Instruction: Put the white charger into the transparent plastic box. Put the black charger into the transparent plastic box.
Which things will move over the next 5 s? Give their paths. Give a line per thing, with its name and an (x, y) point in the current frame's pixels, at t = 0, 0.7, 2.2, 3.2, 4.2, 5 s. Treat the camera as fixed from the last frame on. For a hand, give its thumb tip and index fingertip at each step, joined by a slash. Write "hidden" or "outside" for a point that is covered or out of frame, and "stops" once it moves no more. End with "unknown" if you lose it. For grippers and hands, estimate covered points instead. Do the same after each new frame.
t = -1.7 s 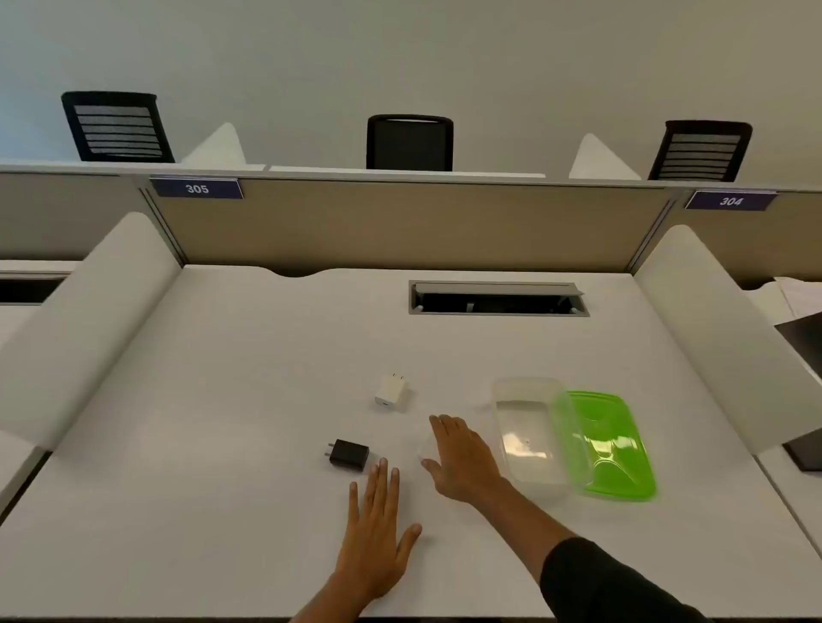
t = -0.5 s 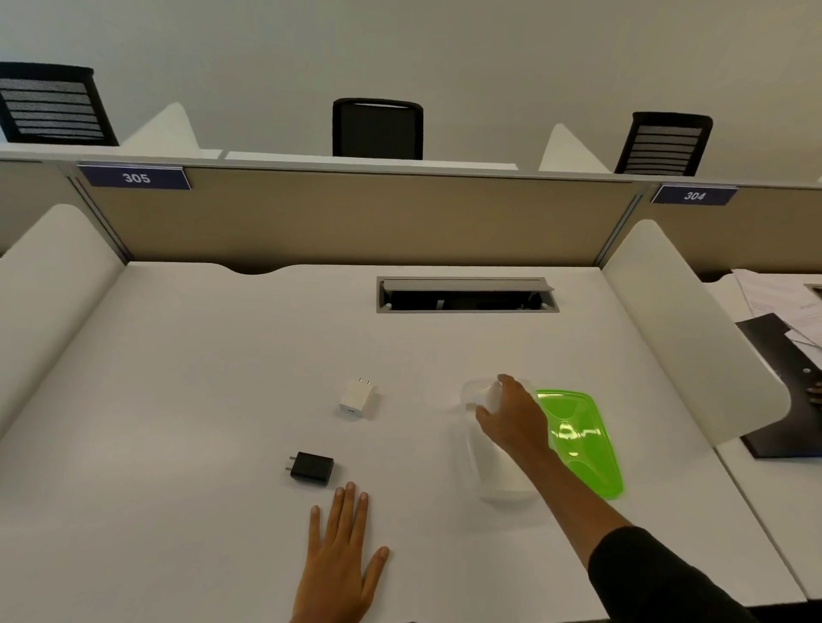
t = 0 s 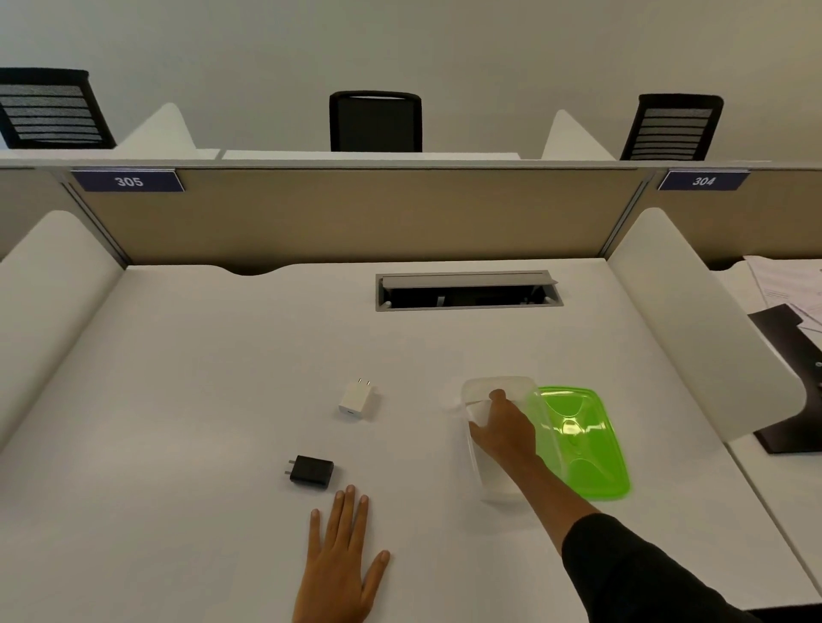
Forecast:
black charger: (311, 471) (311, 471) (323, 441) (495, 438) (485, 444) (475, 437)
right hand: (470, 419)/(493, 403) (490, 402)/(500, 393) (329, 452)/(334, 430) (498, 451)/(502, 429) (496, 456)/(494, 433) (378, 416)/(364, 383)

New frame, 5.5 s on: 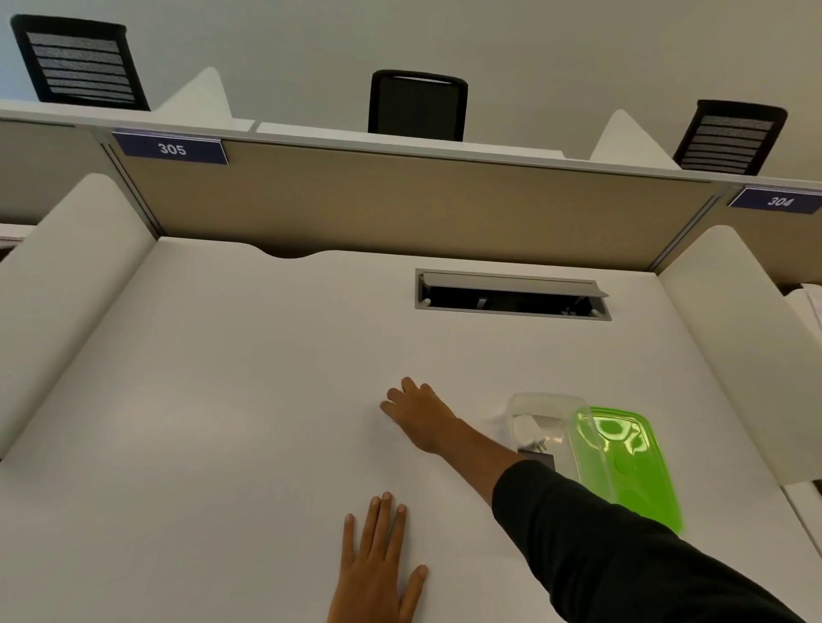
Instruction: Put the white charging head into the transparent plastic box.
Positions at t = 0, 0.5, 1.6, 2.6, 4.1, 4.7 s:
white charging head: (410, 395) (425, 389) (536, 487) (531, 494) (484, 470) (484, 470)
left hand: (423, 575)/(396, 520) (421, 573)/(398, 515) (420, 569)/(397, 510) (420, 569)/(397, 510) (517, 422)/(501, 401) (500, 441)/(483, 408)
right hand: (415, 412)/(394, 401) (429, 408)/(430, 381) (545, 512)/(545, 484) (538, 503)/(546, 486) (592, 494)/(611, 472) (605, 470)/(595, 455)

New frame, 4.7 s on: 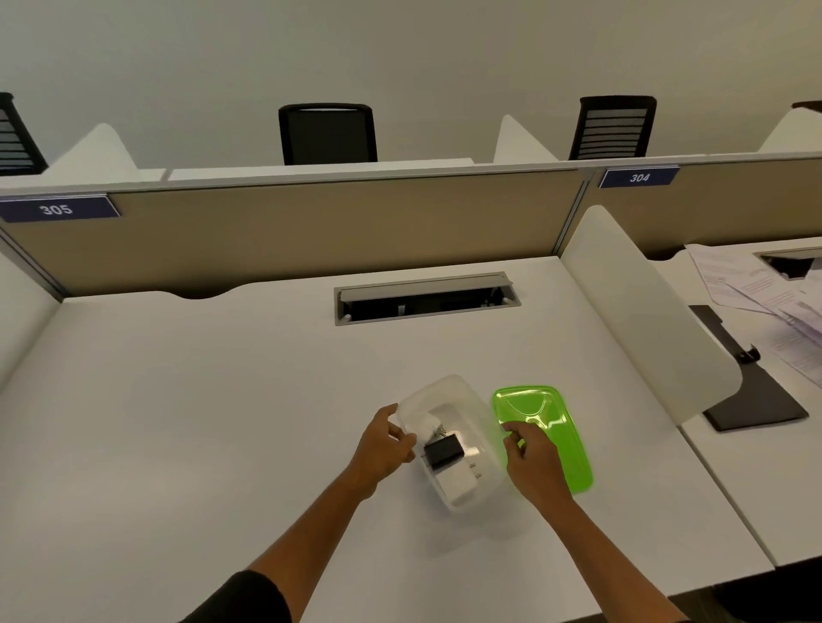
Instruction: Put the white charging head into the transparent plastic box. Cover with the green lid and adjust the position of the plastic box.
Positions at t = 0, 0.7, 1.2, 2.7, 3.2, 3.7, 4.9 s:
transparent plastic box: (452, 442) (372, 448) (365, 451) (371, 454) stops
green lid: (542, 437) (542, 437) (542, 437) (497, 366) (417, 383) (374, 441) (372, 440)
left hand: (414, 435)/(399, 408) (349, 484)/(313, 473) (347, 494)/(311, 488) (305, 475)/(298, 473) (308, 454)/(301, 438) (301, 481)/(303, 466) (322, 492)/(310, 476)
right hand: (512, 442)/(503, 430) (415, 400)/(409, 398) (403, 396)/(397, 394) (522, 380)/(520, 371) (441, 337)/(424, 337) (378, 391)/(370, 396) (357, 400)/(359, 395)

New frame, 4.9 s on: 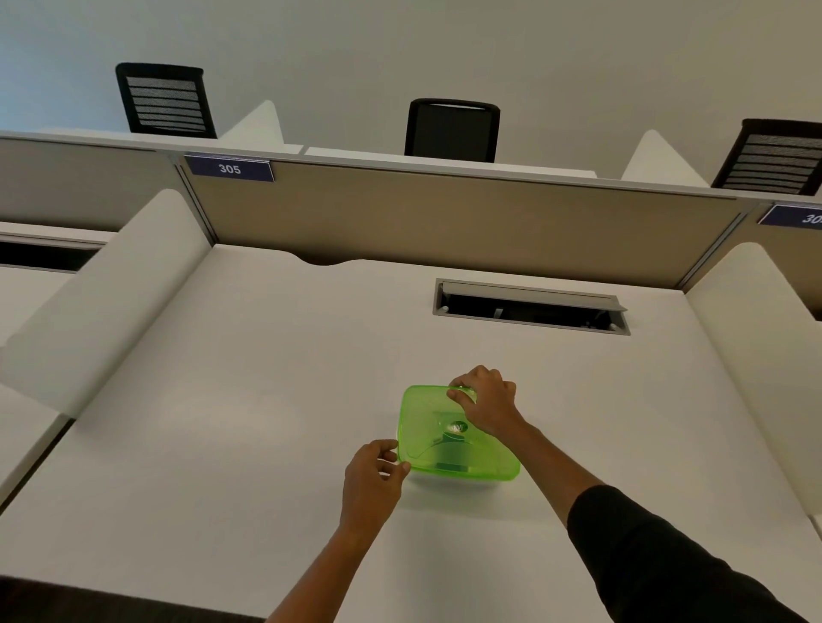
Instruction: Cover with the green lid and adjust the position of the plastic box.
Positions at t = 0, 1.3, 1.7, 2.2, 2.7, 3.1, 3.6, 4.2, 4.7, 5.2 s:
transparent plastic box: (456, 446) (456, 446) (456, 446) (456, 446) (456, 446) (456, 446) (456, 446) (456, 446) (456, 446) (455, 424)
green lid: (457, 432) (456, 432) (455, 431) (457, 432) (455, 433) (456, 434) (456, 430) (454, 429) (454, 429) (456, 413)
left hand: (405, 466)/(396, 448) (407, 394)/(407, 413) (406, 392)/(406, 412) (401, 422)/(393, 440) (409, 437)/(396, 454) (405, 438)/(396, 461) (401, 428)/(394, 481) (400, 432)/(393, 479) (401, 431)/(390, 469) (401, 419)/(399, 412)
right hand: (452, 389)/(453, 385) (507, 400)/(512, 422) (505, 399)/(514, 424) (509, 438)/(515, 473) (507, 447)/(526, 484) (507, 447)/(525, 484) (503, 445)/(521, 483) (502, 444)/(524, 483) (502, 443)/(516, 479) (503, 425)/(511, 427)

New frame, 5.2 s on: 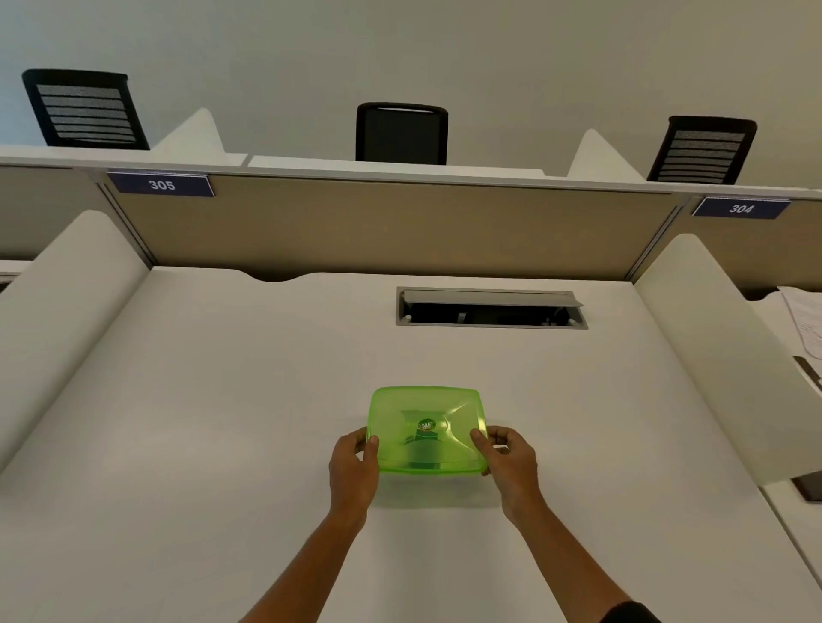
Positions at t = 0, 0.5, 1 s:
transparent plastic box: (426, 439) (419, 353) (421, 343)
green lid: (426, 429) (419, 346) (421, 337)
left hand: (371, 441)/(368, 433) (363, 371)/(383, 367) (369, 359)/(387, 349)
right hand: (474, 435)/(483, 436) (466, 369)/(470, 356) (465, 362)/(472, 346)

